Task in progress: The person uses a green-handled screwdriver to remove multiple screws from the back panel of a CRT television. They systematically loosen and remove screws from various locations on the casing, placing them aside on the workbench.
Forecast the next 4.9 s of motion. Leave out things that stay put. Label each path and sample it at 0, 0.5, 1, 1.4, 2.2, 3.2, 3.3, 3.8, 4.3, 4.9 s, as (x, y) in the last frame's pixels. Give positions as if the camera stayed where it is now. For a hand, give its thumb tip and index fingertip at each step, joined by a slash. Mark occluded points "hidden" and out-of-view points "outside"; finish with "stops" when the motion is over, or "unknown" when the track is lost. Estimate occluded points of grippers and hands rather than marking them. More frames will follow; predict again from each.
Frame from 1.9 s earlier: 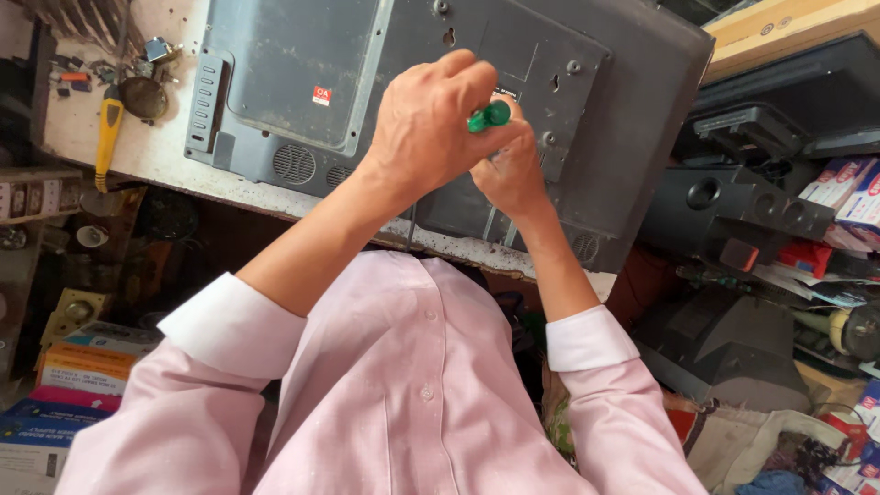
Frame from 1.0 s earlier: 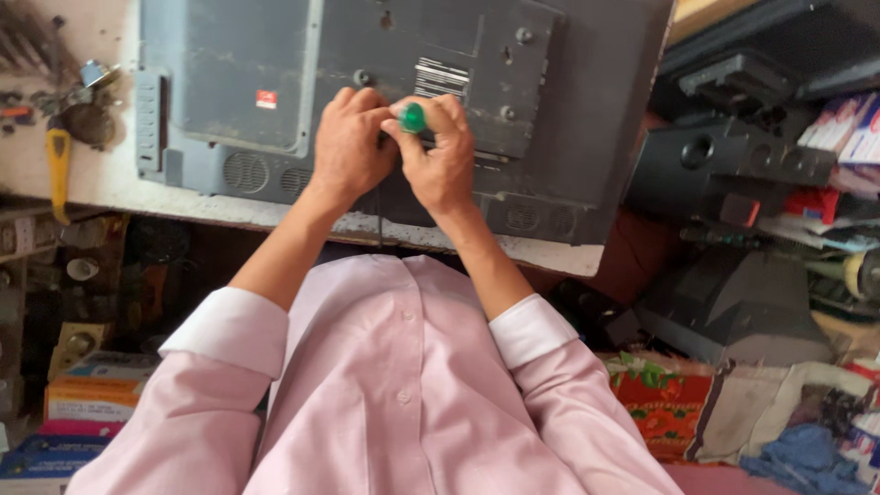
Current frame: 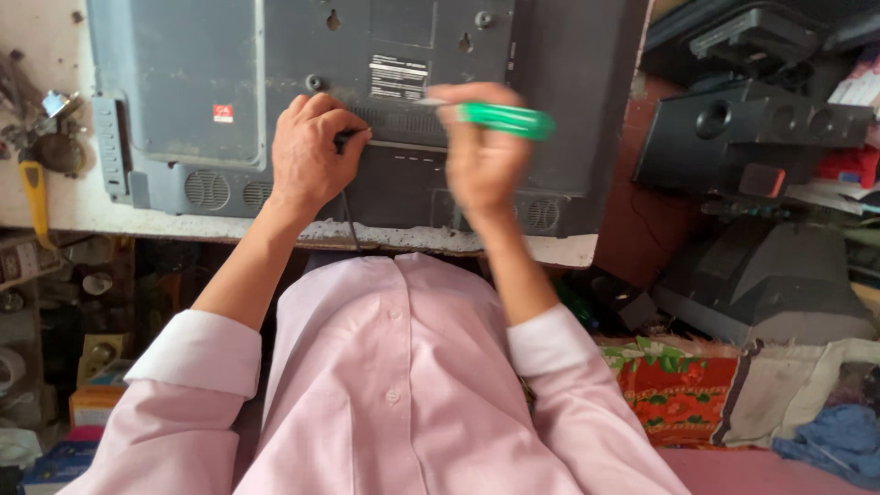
green-handled screwdriver: (492, 117) (528, 175) (472, 153) (441, 179) (421, 168) (434, 164) (432, 166) (435, 162) (434, 155) (434, 145)
left hand: (364, 135)/(360, 128) (259, 164)/(257, 167) (347, 224)/(354, 215) (406, 191)/(406, 159) (415, 154)/(395, 163) (415, 159)/(409, 152) (414, 160)/(409, 153) (419, 158)/(409, 152) stops
right hand: (453, 109)/(454, 101) (489, 171)/(501, 163) (441, 147)/(450, 141) (417, 168)/(428, 158) (425, 160)/(413, 127) (428, 155)/(424, 126) (432, 154)/(421, 129) (424, 151)/(419, 130) (420, 150)/(419, 129) (413, 140)/(416, 133)

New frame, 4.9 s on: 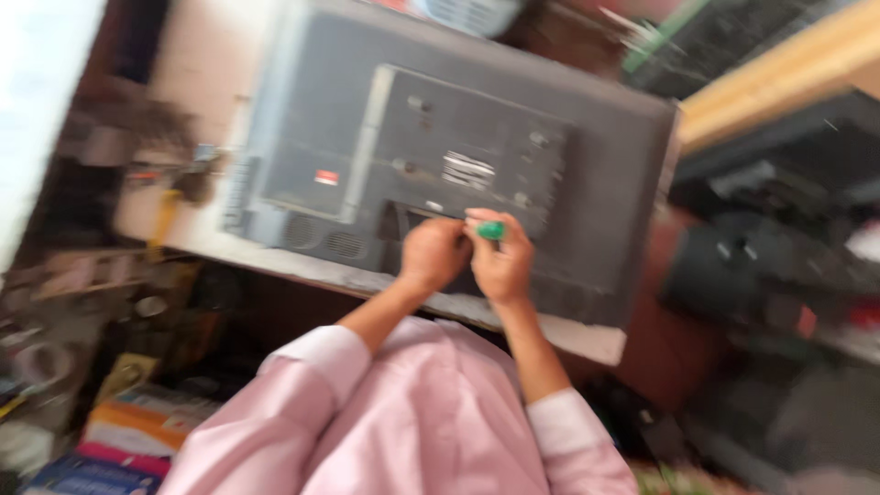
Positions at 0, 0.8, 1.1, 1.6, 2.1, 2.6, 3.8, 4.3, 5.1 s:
green-handled screwdriver: (488, 230) (504, 223) (532, 224) (584, 220) (551, 203) (662, 249) (600, 269) (582, 268) (595, 261)
left hand: (471, 236)/(465, 235) (473, 231)/(467, 227) (471, 231)/(468, 229) (238, 163)/(230, 152) (26, 155)/(32, 144) (95, 163)/(75, 149) (476, 258)/(489, 233) (590, 268)/(602, 259) (615, 273)/(617, 254)
right hand: (471, 224)/(475, 219) (484, 221)/(485, 209) (507, 220)/(512, 211) (582, 203)/(593, 185) (577, 168)/(593, 153) (628, 223)/(645, 209) (576, 261)/(587, 260) (560, 262)/(570, 254) (576, 260)/(582, 257)

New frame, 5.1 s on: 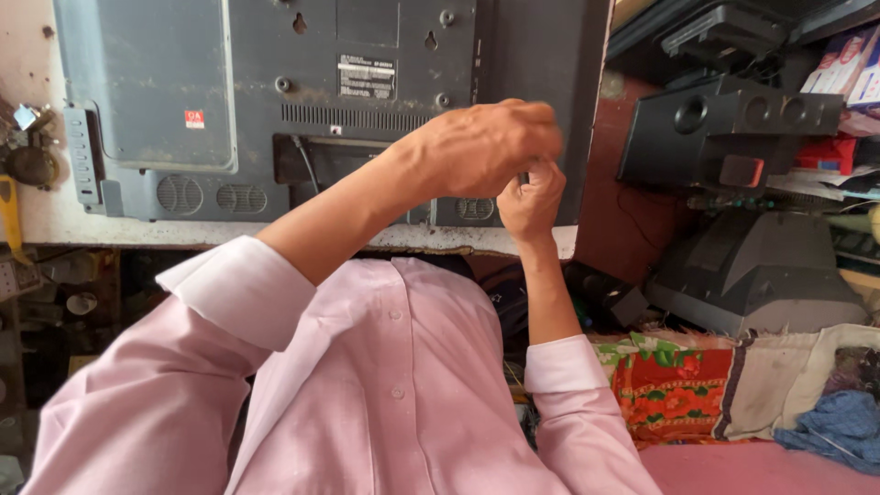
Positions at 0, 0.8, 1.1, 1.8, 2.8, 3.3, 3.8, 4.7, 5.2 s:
green-handled screwdriver: (523, 158) (529, 167) (530, 160) (492, 231) (450, 239) (447, 225) (422, 232) (414, 239) (411, 233)
left hand: (540, 168)/(539, 146) (460, 164)/(461, 154) (474, 171)/(471, 168) (382, 177)/(380, 173) (422, 254)/(440, 231) (454, 239)/(411, 233) (366, 271)/(364, 271) (412, 246)/(414, 231) (414, 231)/(416, 199)
right hand: (507, 160)/(513, 155) (494, 158)/(507, 140) (493, 160)/(508, 142) (471, 232)/(487, 209) (443, 237)/(423, 225) (434, 229)/(422, 204) (426, 241)/(421, 212) (425, 238)/(396, 230) (422, 251)/(394, 240)

